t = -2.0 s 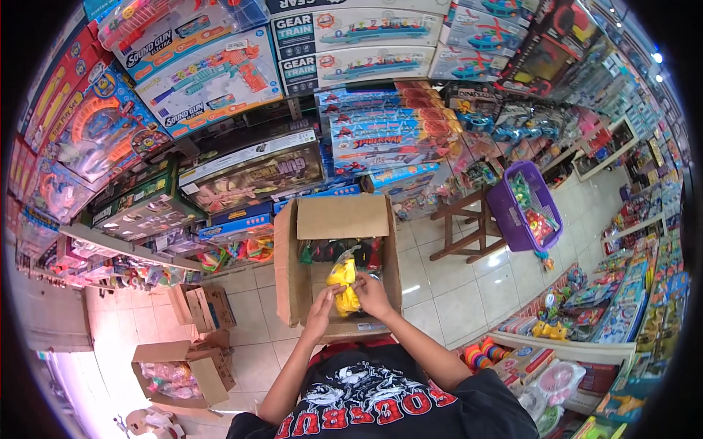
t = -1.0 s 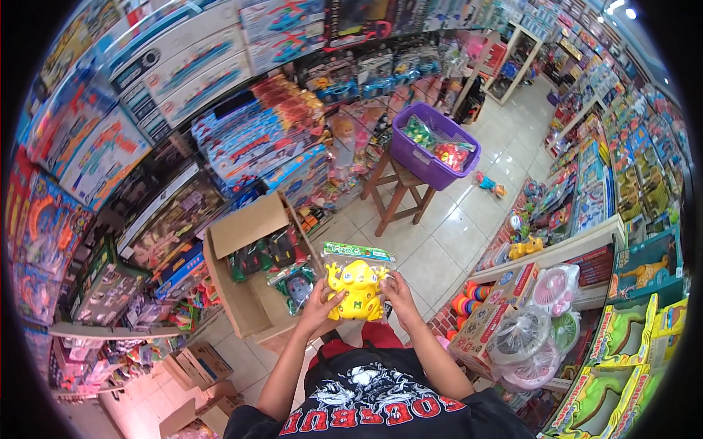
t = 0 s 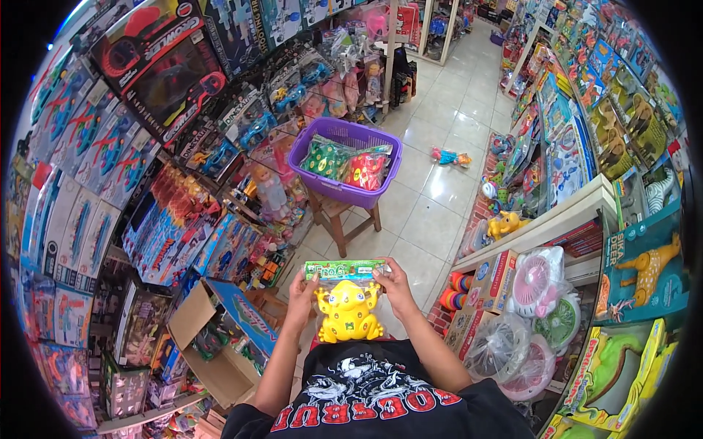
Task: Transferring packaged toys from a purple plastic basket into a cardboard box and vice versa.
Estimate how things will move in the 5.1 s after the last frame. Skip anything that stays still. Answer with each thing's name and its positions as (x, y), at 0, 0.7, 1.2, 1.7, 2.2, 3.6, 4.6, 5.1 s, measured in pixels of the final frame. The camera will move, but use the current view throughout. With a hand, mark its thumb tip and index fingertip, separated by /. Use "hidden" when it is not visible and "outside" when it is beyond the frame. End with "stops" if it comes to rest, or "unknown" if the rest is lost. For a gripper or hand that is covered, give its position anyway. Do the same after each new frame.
bagged yellow toy frog: (348, 306) (347, 203) (353, 154) (369, 150) (366, 158) (363, 151) stops
left hand: (316, 276)/(318, 267) (325, 211)/(319, 196) (340, 169)/(333, 157) (358, 158)/(354, 160) (360, 168)/(350, 158) (314, 305)/(317, 308) (302, 398)/(304, 400) (214, 397)/(209, 394)
right hand: (374, 273)/(375, 264) (371, 207)/(375, 201) (367, 173)/(380, 158) (378, 155)/(387, 153) (383, 172)/(387, 169) (403, 301)/(402, 303) (379, 327)/(382, 328) (252, 344)/(251, 339)

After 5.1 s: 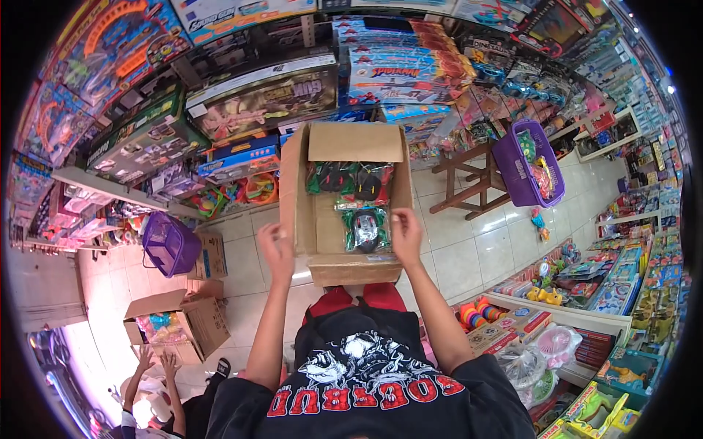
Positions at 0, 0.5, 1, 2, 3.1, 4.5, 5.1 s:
bagged green toy frog: (365, 227) (361, 227) (355, 231) (464, 244) (536, 224) (539, 142) (537, 147)
left hand: (285, 234)/(280, 226) (354, 250)/(343, 249) (345, 237)/(337, 232) (456, 295)/(472, 291) (526, 228)/(528, 221) (535, 130)/(529, 123) (517, 147)/(519, 133)
right hand: (396, 218)/(396, 212) (370, 241)/(382, 234) (372, 231)/(383, 222) (474, 257)/(464, 249) (532, 232)/(529, 229) (545, 157)/(548, 155) (542, 180)/(544, 173)

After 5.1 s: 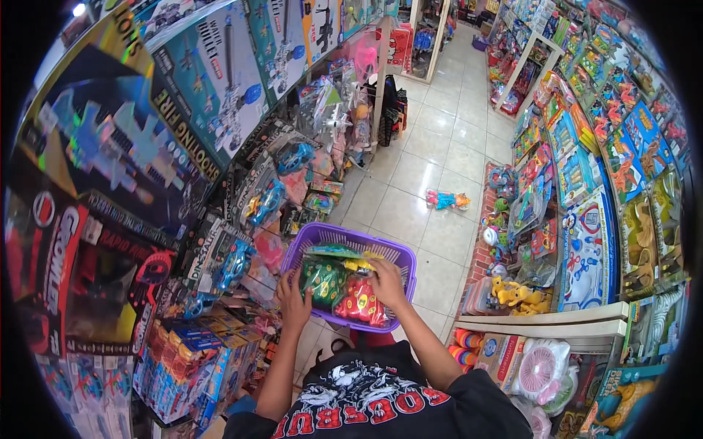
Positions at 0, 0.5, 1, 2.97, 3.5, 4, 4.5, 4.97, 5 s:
bagged green toy frog: outside outside outside outside (248, 435) (249, 427) outside outside outside
left hand: (309, 289)/(296, 272) (327, 368)/(324, 364) (331, 393)/(328, 394) outside outside outside outside outside outside
right hand: (372, 276)/(369, 262) (420, 338)/(421, 337) (429, 372)/(430, 370) outside outside/(253, 426) outside/(258, 433) outside outside outside

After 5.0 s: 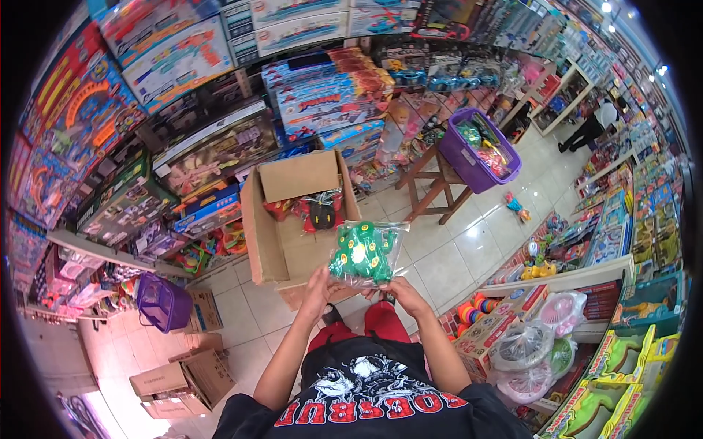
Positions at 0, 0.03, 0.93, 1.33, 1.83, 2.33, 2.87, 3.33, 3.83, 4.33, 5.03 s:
bagged green toy frog: (364, 254) (367, 253) (478, 251) (488, 223) (494, 184) (502, 161) stops
left hand: (323, 268)/(336, 264) (329, 267)/(338, 263) (466, 270)/(452, 231) (475, 251)/(474, 204) unknown
right hand: (384, 284)/(371, 287) (388, 285)/(374, 288) (489, 250)/(487, 244) (492, 228)/(507, 225) (500, 193)/(509, 188) (504, 169)/(511, 169) (498, 164)/(507, 162) (502, 176)/(513, 173) (458, 292)/(458, 298) (455, 298)/(451, 304) (446, 293)/(446, 300)

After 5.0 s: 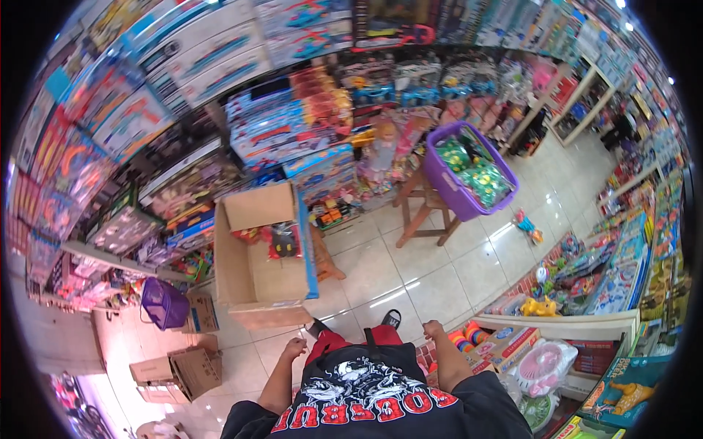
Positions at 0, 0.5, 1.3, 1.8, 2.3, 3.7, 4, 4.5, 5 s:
bagged red toy frog: (283, 239) (283, 239) (295, 242) (294, 251) (274, 267) (428, 288) (434, 268) (455, 201) (461, 155)
left hand: (307, 339)/(305, 344) (261, 342)/(264, 343) (268, 259)/(267, 253) (278, 267)/(275, 256) (254, 284)/(253, 273) (414, 294)/(408, 269) (426, 276)/(416, 249) (444, 214)/(438, 185) (448, 158)/(450, 138)
right hand: (423, 325)/(423, 332) (364, 291)/(365, 293) (296, 254)/(317, 241) (298, 264)/(313, 252) (290, 288)/(300, 284) (445, 300)/(438, 290) (452, 286)/(471, 274) (445, 227)/(477, 215) (454, 181)/(473, 165)

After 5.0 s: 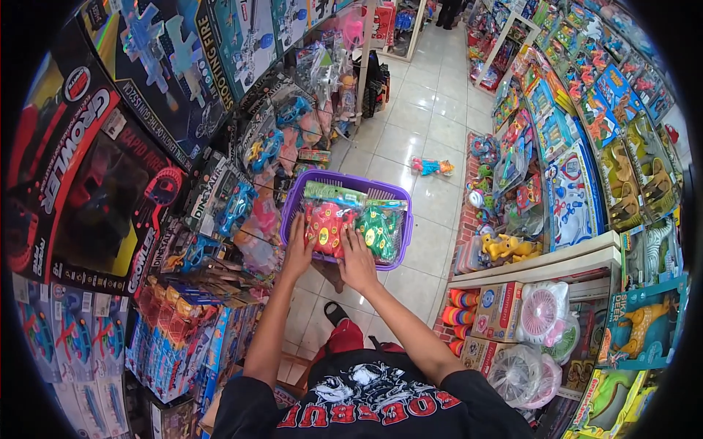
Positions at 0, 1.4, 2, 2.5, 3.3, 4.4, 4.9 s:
bagged red toy frog: (241, 419) (241, 419) (241, 419) (241, 419) (241, 419) (261, 428) outside
left hand: (316, 238)/(302, 214) (345, 395)/(348, 397) (345, 431)/(345, 430) outside (252, 432)/(239, 428) (285, 435)/(278, 425) outside
right hand: (341, 259)/(347, 227) (435, 363)/(438, 363) (399, 366)/(402, 364) (359, 383)/(358, 381) (266, 415)/(260, 405) (272, 425)/(269, 415) outside

